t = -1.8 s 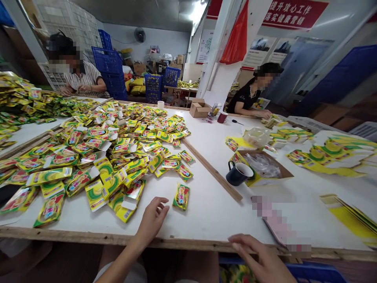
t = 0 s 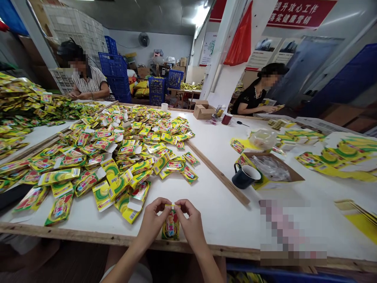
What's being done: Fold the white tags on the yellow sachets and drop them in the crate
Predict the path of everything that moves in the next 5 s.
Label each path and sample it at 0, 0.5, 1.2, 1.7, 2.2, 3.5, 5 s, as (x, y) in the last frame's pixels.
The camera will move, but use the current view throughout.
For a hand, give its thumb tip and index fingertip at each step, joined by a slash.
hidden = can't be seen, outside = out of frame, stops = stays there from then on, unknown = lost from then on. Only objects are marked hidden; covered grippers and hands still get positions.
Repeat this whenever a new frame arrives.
yellow sachet: (171, 223) (188, 229) hidden hidden hidden hidden hidden
yellow sachet: hidden hidden (184, 195) (181, 224) (181, 226) hidden hidden
yellow sachet: hidden hidden hidden hidden hidden (150, 167) (182, 224)
left hand: (172, 206)/(172, 206) (169, 207)/(172, 203) (176, 199)/(182, 192) (177, 214)/(178, 205) (180, 210)/(182, 209) (154, 170)/(155, 167) (182, 207)/(182, 206)
right hand: (176, 205)/(175, 206) (197, 216)/(193, 215) (193, 210)/(194, 201) (187, 214)/(188, 206) (186, 209)/(184, 207) (225, 239)/(222, 240) (186, 205)/(185, 208)

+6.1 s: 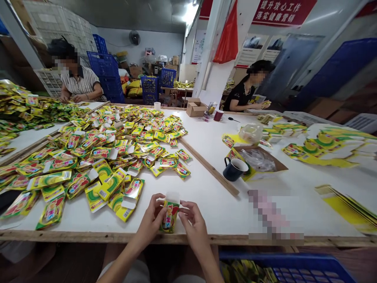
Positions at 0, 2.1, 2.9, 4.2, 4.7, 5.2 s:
yellow sachet: (133, 190) (147, 190) (170, 218) (169, 217) (167, 217) hidden
yellow sachet: (110, 186) (110, 186) (110, 186) (110, 186) (110, 186) (118, 177)
left hand: (168, 207)/(167, 198) (143, 201)/(143, 186) (169, 207)/(171, 207) (170, 202)/(172, 204) (169, 210)/(171, 204) (128, 180)/(121, 171)
right hand: (181, 210)/(182, 204) (218, 228)/(216, 226) (177, 205)/(175, 204) (175, 203)/(174, 204) (179, 210)/(176, 208) (198, 221)/(197, 216)

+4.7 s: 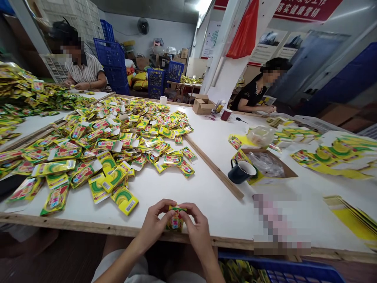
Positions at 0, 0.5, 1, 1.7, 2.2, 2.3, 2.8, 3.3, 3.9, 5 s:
yellow sachet: (115, 178) (125, 173) (172, 216) (170, 218) (170, 217) (179, 220) hidden hidden hidden hidden
yellow sachet: (124, 200) (124, 200) (124, 200) (124, 200) (124, 200) (124, 200) (150, 205) (171, 217) (169, 219) (224, 236)
left hand: (175, 210)/(177, 203) (133, 176)/(127, 165) (170, 205)/(171, 199) (171, 202)/(173, 202) (169, 206)/(173, 203) (161, 204)/(164, 195) (157, 212)/(156, 210) (169, 208)/(171, 197) (170, 206)/(174, 202) (128, 172)/(128, 165)
right hand: (186, 211)/(182, 209) (204, 224)/(203, 219) (180, 207)/(180, 200) (177, 203)/(176, 202) (177, 205)/(175, 205) (190, 210)/(188, 210) (191, 217)/(191, 214) (178, 207)/(180, 201) (177, 204)/(175, 202) (219, 224)/(217, 219)

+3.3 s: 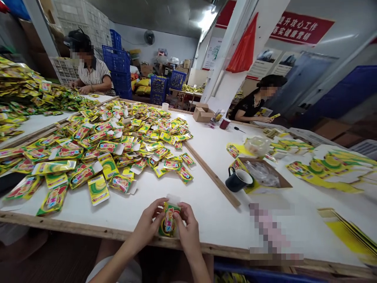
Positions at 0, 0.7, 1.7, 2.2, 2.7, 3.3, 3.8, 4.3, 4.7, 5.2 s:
yellow sachet: (169, 219) (167, 221) (220, 240) hidden hidden hidden hidden hidden hidden hidden
yellow sachet: (121, 183) (121, 183) (121, 183) (121, 183) (137, 213) (161, 217) (168, 221) (164, 219) (159, 218) (160, 218)
left hand: (166, 212)/(168, 201) (168, 209)/(171, 206) (128, 174)/(128, 167) (124, 159)/(121, 149) (147, 180)/(152, 165) (159, 211)/(159, 197) (162, 213)/(165, 201) (161, 211)/(166, 204) (164, 203)/(166, 202) (161, 209)/(165, 207)
right hand: (175, 211)/(177, 205) (175, 208)/(172, 206) (214, 229)/(212, 225) unknown

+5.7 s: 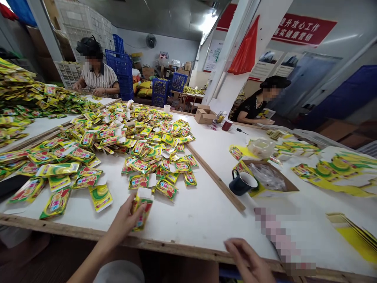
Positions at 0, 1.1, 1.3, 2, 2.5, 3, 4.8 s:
yellow sachet: (141, 211) (168, 227) (167, 224) (204, 246) hidden hidden hidden
yellow sachet: (166, 189) (166, 189) (166, 189) (166, 189) (175, 202) (170, 225) hidden
yellow sachet: (139, 182) (139, 182) (139, 182) (139, 182) (139, 182) (139, 182) (147, 188)
left hand: (146, 205)/(146, 197) (168, 214)/(170, 211) (168, 210)/(170, 208) (162, 206)/(167, 196) (175, 211)/(173, 189) (168, 216)/(168, 202) (149, 191)/(145, 181)
right hand: (217, 242)/(216, 241) (173, 215)/(170, 212) (172, 210)/(171, 209) (207, 228)/(203, 229) (192, 226)/(194, 218) (177, 216)/(176, 210) unknown

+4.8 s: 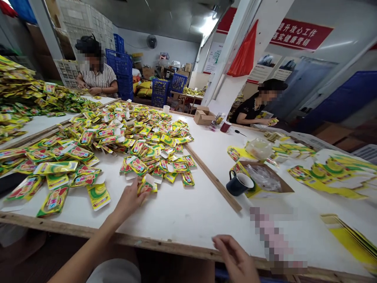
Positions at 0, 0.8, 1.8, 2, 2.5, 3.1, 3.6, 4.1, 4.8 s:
yellow sachet: (145, 187) (162, 222) (157, 224) (158, 223) (178, 230) hidden hidden hidden hidden
yellow sachet: (138, 166) (138, 166) (138, 166) (138, 166) (138, 166) (138, 171) (164, 225) stops
left hand: (147, 190)/(143, 180) (161, 215)/(162, 200) (160, 208)/(161, 206) (161, 206)/(162, 205) (152, 199)/(153, 193) (143, 176)/(136, 167) (162, 220)/(167, 210) (168, 215)/(168, 204) (167, 207)/(168, 208)

